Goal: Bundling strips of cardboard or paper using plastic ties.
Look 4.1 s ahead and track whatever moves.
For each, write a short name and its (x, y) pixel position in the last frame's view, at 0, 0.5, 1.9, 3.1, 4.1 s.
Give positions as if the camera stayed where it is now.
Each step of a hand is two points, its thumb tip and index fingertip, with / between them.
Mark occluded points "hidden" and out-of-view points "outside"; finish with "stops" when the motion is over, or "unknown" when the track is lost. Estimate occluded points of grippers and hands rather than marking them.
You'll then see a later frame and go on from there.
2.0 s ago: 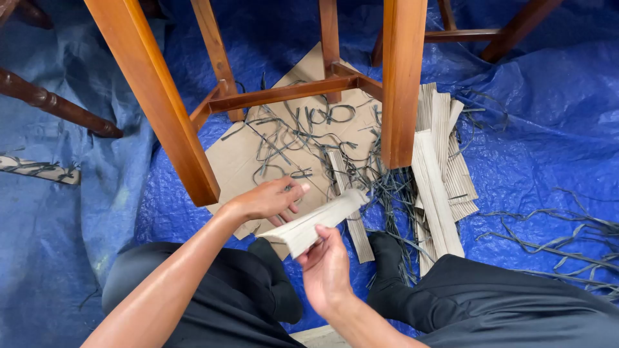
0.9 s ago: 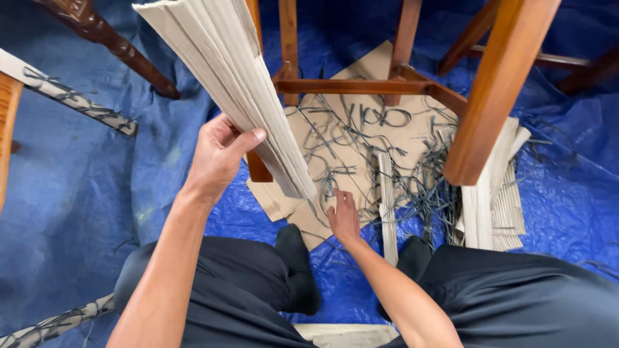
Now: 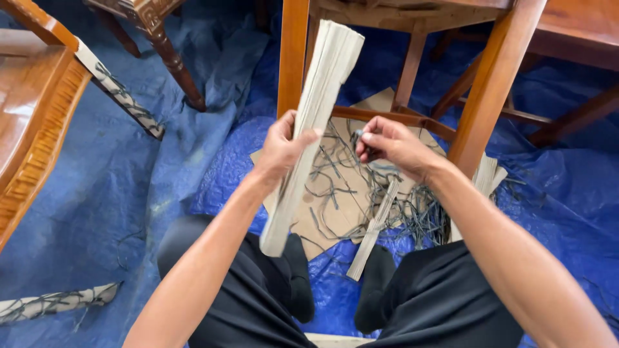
long creased cardboard strip: (309, 135) (295, 123) (328, 117) (329, 105) (256, 125)
gray plastic tie: (358, 141) (322, 131) (342, 103) (358, 94) (280, 118)
left hand: (319, 131)/(314, 123) (309, 127)/(306, 117) (342, 109)/(338, 114) (339, 96)/(333, 99) (272, 119)/(273, 117)
right hand: (363, 139)/(363, 142) (332, 112)/(332, 117) (351, 113)/(353, 108) (382, 85)/(382, 85) (282, 120)/(277, 106)

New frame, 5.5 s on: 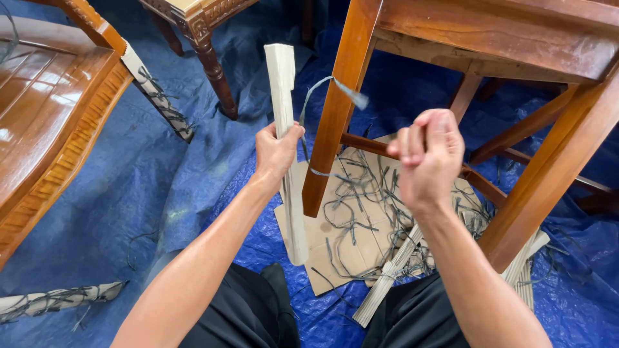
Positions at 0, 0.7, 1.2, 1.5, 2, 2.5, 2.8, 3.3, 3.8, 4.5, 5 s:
long creased cardboard strip: (287, 155) (321, 141) (316, 138) (322, 128) (334, 111) (334, 118) (336, 114) (336, 107) stops
gray plastic tie: (309, 102) (378, 94) (382, 160) (374, 161) (361, 164) (348, 167) (352, 166) (354, 155) (349, 161) (349, 162) hidden
left hand: (301, 128)/(300, 131) (345, 129)/(332, 125) (341, 118)/(315, 113) (345, 111)/(321, 104) (337, 88)/(324, 86) (330, 91)/(319, 89) (330, 94)/(311, 81) (321, 130)/(311, 98) (312, 139)/(306, 116) (319, 167)/(309, 135) (318, 169)/(309, 135)
right hand: (436, 112)/(416, 128) (370, 130)/(368, 124) (389, 139)/(383, 134) (349, 162)/(349, 155) (323, 170)/(333, 161) (326, 166)/(339, 163) (334, 163)/(342, 165) (336, 147)/(343, 148) (333, 154)/(337, 158) (335, 152)/(337, 154) (338, 185)/(333, 181)

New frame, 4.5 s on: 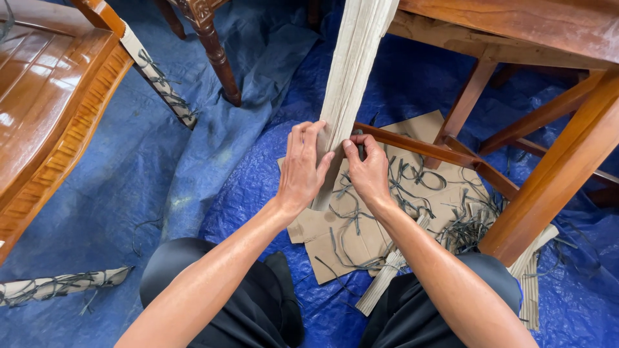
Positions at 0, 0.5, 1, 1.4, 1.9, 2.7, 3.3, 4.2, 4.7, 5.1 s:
gray plastic tie: (361, 150) hidden hidden hidden (295, 160) (306, 189) (309, 182) (315, 189) (320, 183) (316, 176)
left hand: (330, 154)/(321, 121) (329, 157)/(320, 121) (329, 153)/(313, 121) (309, 155)/(322, 163) (305, 158)/(302, 160) (314, 180)/(310, 174) (309, 190)/(308, 183) (305, 190)/(304, 179) (313, 173)/(319, 179) (294, 167)/(298, 168)
right hand: (347, 140)/(348, 142) (348, 174)/(343, 169) (321, 177)/(324, 167) (318, 179)/(322, 165) (318, 185)/(343, 166) (335, 189)/(327, 185) (319, 186)/(314, 179) (318, 191)/(311, 182) (321, 190)/(320, 183) (330, 187)/(333, 185)

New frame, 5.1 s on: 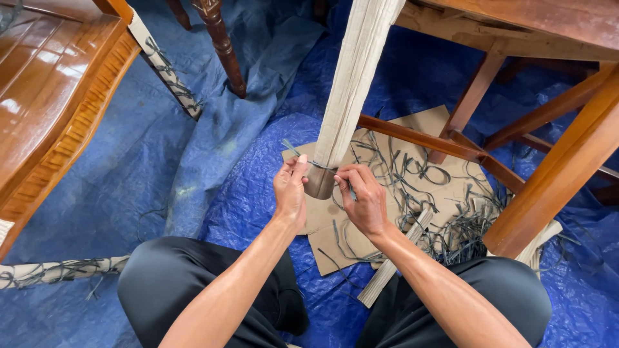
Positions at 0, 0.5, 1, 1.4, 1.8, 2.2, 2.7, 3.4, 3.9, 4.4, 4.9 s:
gray plastic tie: (322, 167) (325, 168) (315, 162) (331, 157) (322, 165) (320, 165) (317, 166) (332, 168) stops
gray plastic tie: hidden hidden hidden hidden hidden hidden (347, 231) (347, 231) (349, 228) (352, 219) (354, 155)
left hand: (302, 158)/(305, 159) (298, 156)/(300, 158) (321, 177)/(317, 173) (315, 152)/(319, 151) (319, 168)/(318, 163) (318, 161)/(314, 164) (316, 159)/(320, 163) (304, 154)/(307, 156) (295, 170)/(297, 168) (295, 167)/(298, 165) (319, 125)/(325, 133)
right hand: (337, 178)/(341, 176) (344, 179)/(345, 177) (322, 163)/(325, 163) (328, 165)/(322, 161) (323, 170)/(323, 167) (326, 169)/(328, 162) (326, 173)/(325, 165) (358, 182)/(366, 174) (346, 250)/(348, 243) (353, 192)/(351, 190) (351, 139)/(342, 134)

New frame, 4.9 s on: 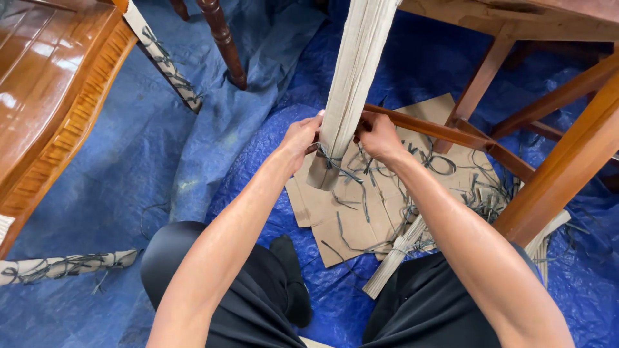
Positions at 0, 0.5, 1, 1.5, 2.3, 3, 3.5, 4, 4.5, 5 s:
gray plastic tie: (359, 143) (361, 126) (338, 130) (343, 129) (340, 130) (338, 134) (335, 130) (345, 126) (342, 132) (340, 129)
left hand: (323, 113)/(329, 122) (313, 109)/(314, 105) (321, 129)/(323, 122) (351, 152)/(362, 135) (334, 125)/(330, 128) (320, 123)/(317, 132) (329, 147)/(326, 141) (341, 117)/(338, 117) (337, 134)/(338, 128) (334, 126)/(331, 126)
right hand: (355, 127)/(347, 122) (368, 128)/(362, 128) (362, 140)/(355, 135) (348, 129)/(344, 123) (347, 141)/(342, 133) (357, 143)/(362, 143) (344, 125)/(347, 128) (343, 128)/(344, 130) (343, 135)/(346, 135) (346, 131)/(347, 125)

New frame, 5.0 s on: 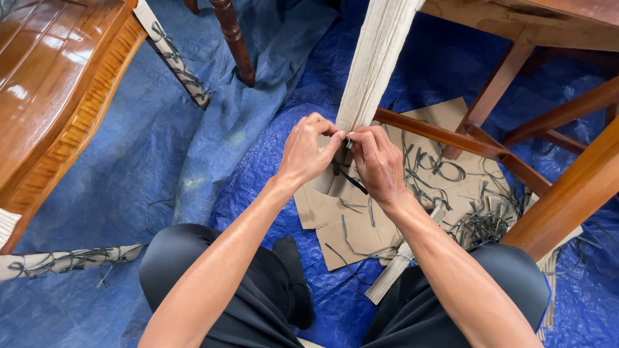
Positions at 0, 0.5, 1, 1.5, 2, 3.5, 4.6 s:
thin gray plastic tie: hidden hidden hidden (366, 206) (366, 207) (371, 193) (365, 189)
left hand: (341, 135)/(337, 135) (340, 139)/(340, 133) (335, 133)/(335, 130) (332, 134)/(336, 127) (322, 130)/(324, 120) (355, 141)/(360, 139) (357, 120)/(361, 115)
right hand: (353, 141)/(354, 135) (353, 143)/(357, 140) (354, 155)/(359, 153) (375, 172)/(379, 171) (360, 225)/(368, 213) (378, 177)/(377, 175) (361, 184)/(364, 185)

